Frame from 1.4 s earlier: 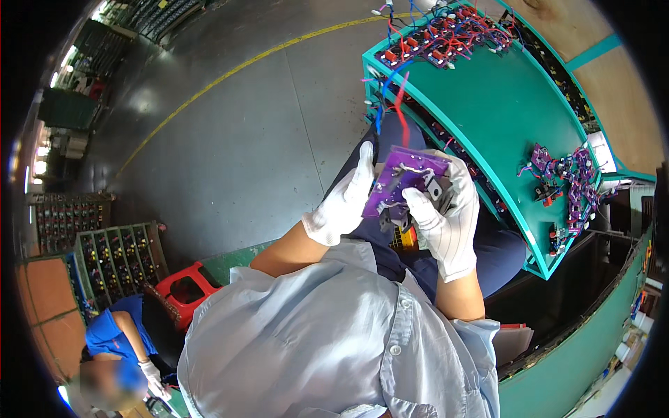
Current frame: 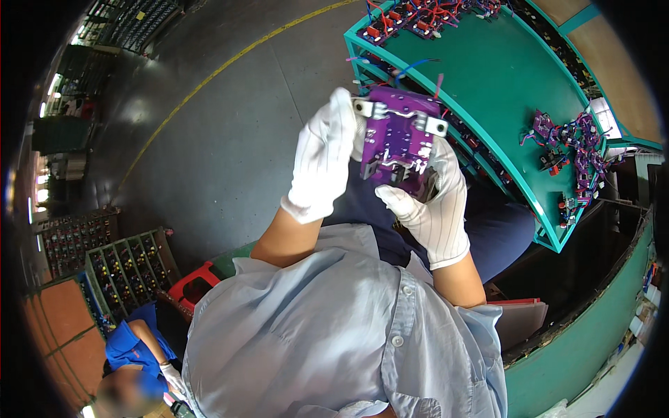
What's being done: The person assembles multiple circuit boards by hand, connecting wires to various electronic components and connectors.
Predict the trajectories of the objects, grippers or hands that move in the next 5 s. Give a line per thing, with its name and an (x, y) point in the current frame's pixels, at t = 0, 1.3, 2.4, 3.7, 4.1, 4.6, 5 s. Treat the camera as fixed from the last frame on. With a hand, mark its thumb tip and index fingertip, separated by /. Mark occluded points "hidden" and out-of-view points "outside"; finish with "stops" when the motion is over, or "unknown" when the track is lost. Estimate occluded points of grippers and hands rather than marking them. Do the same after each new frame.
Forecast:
purple circuit board with wires: (399, 136) (422, 121) (419, 141) (431, 123) (427, 121) (420, 115) (411, 102)
left hand: (348, 105)/(365, 115) (380, 144)/(389, 99) (335, 131)/(378, 118) (344, 105)/(385, 96) (359, 102)/(386, 127) (371, 88)/(412, 91) (367, 83)/(393, 76)
right hand: (380, 192)/(413, 125) (425, 173)/(440, 114) (505, 193)/(432, 138) (447, 170)/(437, 128) (453, 159)/(439, 129) (442, 157)/(425, 124) (439, 154)/(421, 114)

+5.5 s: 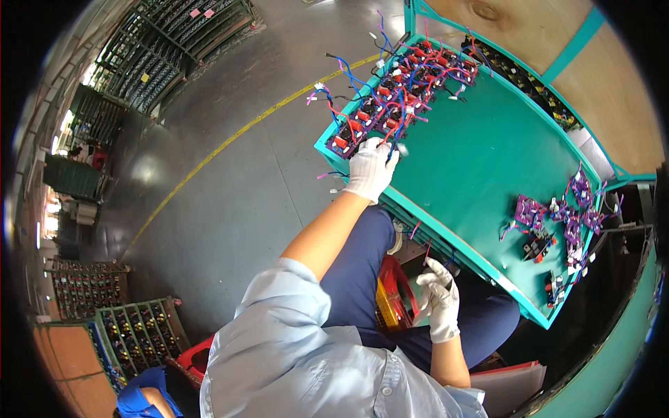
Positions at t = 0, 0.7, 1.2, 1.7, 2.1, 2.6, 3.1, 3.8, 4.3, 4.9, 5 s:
purple circuit board with wires: (389, 127) (385, 128) (373, 154) stops
purple circuit board with wires: (529, 212) (529, 212) (529, 212) (480, 231) (513, 338) (465, 400) (465, 342) outside outside outside outside
left hand: (396, 155)/(387, 149) (398, 148)/(388, 143) (368, 192)/(358, 170) (327, 244)/(334, 232) (431, 195)/(436, 180) (457, 171)/(442, 160) (455, 192)/(460, 165) (448, 383)/(514, 368) outside outside/(499, 410) (499, 410)/(499, 402)
right hand: (434, 284)/(430, 262) (456, 283)/(452, 268) (520, 249)/(531, 231) (504, 218)/(497, 204) (538, 333)/(534, 320) (481, 392)/(481, 381) (476, 330)/(476, 324) outside outside outside outside

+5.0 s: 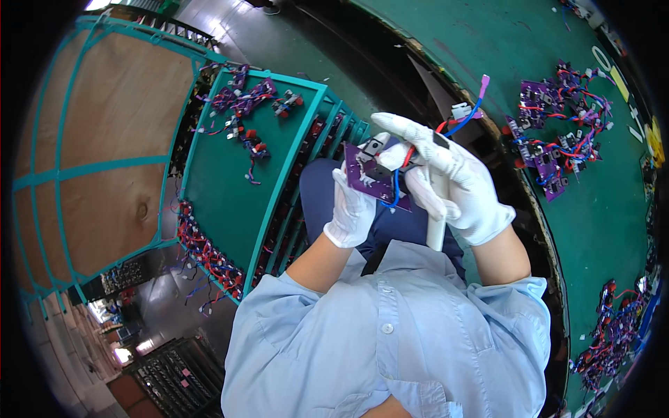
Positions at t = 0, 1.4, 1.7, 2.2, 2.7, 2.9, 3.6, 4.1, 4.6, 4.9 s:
purple circuit board with wires: (374, 176) (289, 226) (287, 203) (342, 219) (324, 239) (328, 220) (330, 238) (367, 261) (347, 219) (375, 233)
flat white stick tool: (437, 219) (344, 271) (328, 248) hidden hidden hidden (374, 232) hidden hidden hidden
left hand: (339, 167)/(373, 139) (320, 236)/(289, 189) (276, 190)/(297, 162) (348, 207)/(355, 186) (307, 210)/(349, 195) (296, 202)/(344, 189) (311, 208)/(349, 211) (372, 238)/(384, 230) (319, 196)/(331, 170) (284, 217)/(325, 231)
right hand: (429, 144)/(388, 129) (346, 195)/(321, 183) (329, 218)/(318, 173) (350, 200)/(330, 190) (344, 238)/(334, 220) (349, 216)/(339, 203) (363, 183)/(356, 184) (334, 224)/(332, 217) (337, 246)/(345, 178) (382, 221)/(367, 191)

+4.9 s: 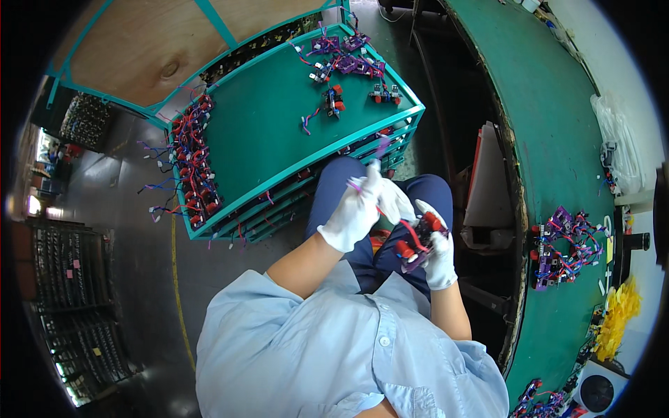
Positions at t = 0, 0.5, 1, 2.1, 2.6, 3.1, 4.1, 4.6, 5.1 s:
purple circuit board with wires: (419, 241) (420, 254) (443, 244) (415, 225) (409, 224) (413, 209) (409, 213) (399, 203) (398, 205)
left hand: (376, 173)/(393, 212) (429, 228)/(423, 231) (416, 265)/(418, 171) (403, 210)/(401, 204) (383, 182)/(388, 204) (414, 223)/(397, 164) (373, 188)/(396, 173) (385, 197)/(386, 167) (383, 198)/(385, 165)
right hand: (432, 235)/(417, 205) (429, 229)/(414, 217) (481, 240)/(446, 195) (408, 235)/(437, 197) (447, 217)/(448, 186) (399, 244)/(440, 195) (454, 221)/(428, 201) (418, 238)/(425, 195) (409, 243)/(425, 209)

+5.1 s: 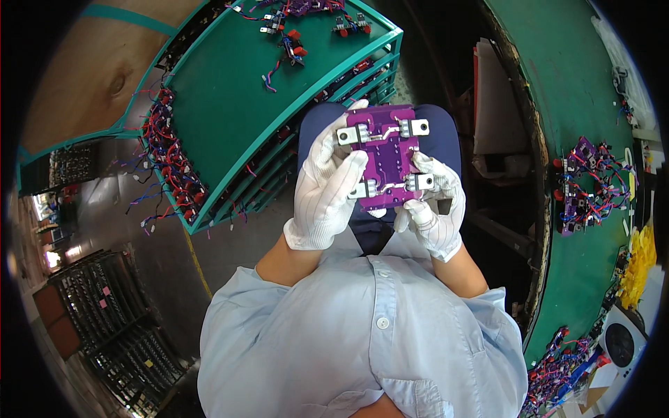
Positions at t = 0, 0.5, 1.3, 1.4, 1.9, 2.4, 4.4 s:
purple circuit board with wires: (384, 158) (343, 166) (220, 154) (185, 148) (182, 109) (173, 110) (164, 114)
purple circuit board with wires: (293, 47) (293, 47) (293, 47) (293, 47) (293, 47) (293, 47) (311, 176)
flat white stick tool: hidden hidden (350, 194) (347, 177) hidden hidden (385, 217)
left hand: (361, 155)/(357, 111) (354, 159)/(349, 113) (332, 147)/(340, 129) (306, 133)/(299, 117) (204, 96)/(200, 111) (185, 101)/(175, 115) (311, 134)/(317, 116)
right hand: (406, 202)/(420, 157) (411, 192)/(421, 152) (344, 173)/(361, 125) (342, 162)/(359, 116) (363, 131)/(362, 119) (357, 137)/(357, 127) (383, 86)/(354, 120)

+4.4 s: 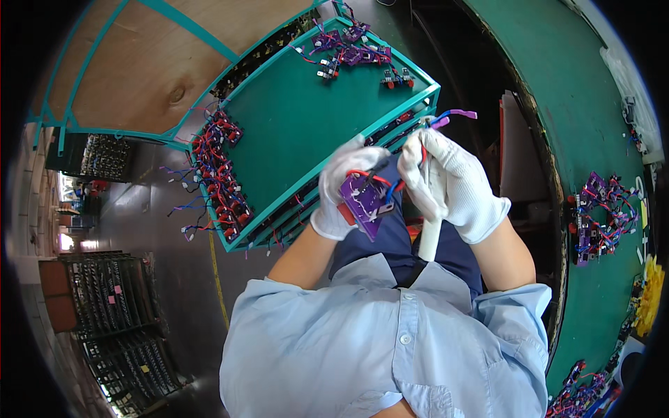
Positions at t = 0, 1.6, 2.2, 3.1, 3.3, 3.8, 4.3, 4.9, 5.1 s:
purple circuit board with wires: (365, 203) (365, 185) (388, 179) (417, 239) (412, 238) (402, 197) (415, 217) (426, 196) (428, 194)
flat white stick tool: (431, 232) (401, 234) (415, 195) hidden hidden hidden hidden hidden hidden
left hand: (365, 169)/(370, 154) (343, 158)/(363, 134) (395, 175)/(398, 173) (399, 178)/(420, 217) (409, 189)/(420, 211) (381, 158)/(399, 174) (396, 201)/(385, 212) (422, 222)/(409, 234) (439, 236)/(413, 231)
right hand: (433, 129)/(412, 154) (439, 145)/(429, 171) (413, 159)/(404, 165) (430, 154)/(417, 165) (404, 165)/(407, 165) (384, 229)/(398, 164) (420, 199)/(415, 175) (425, 196)/(428, 172) (429, 197)/(432, 173)

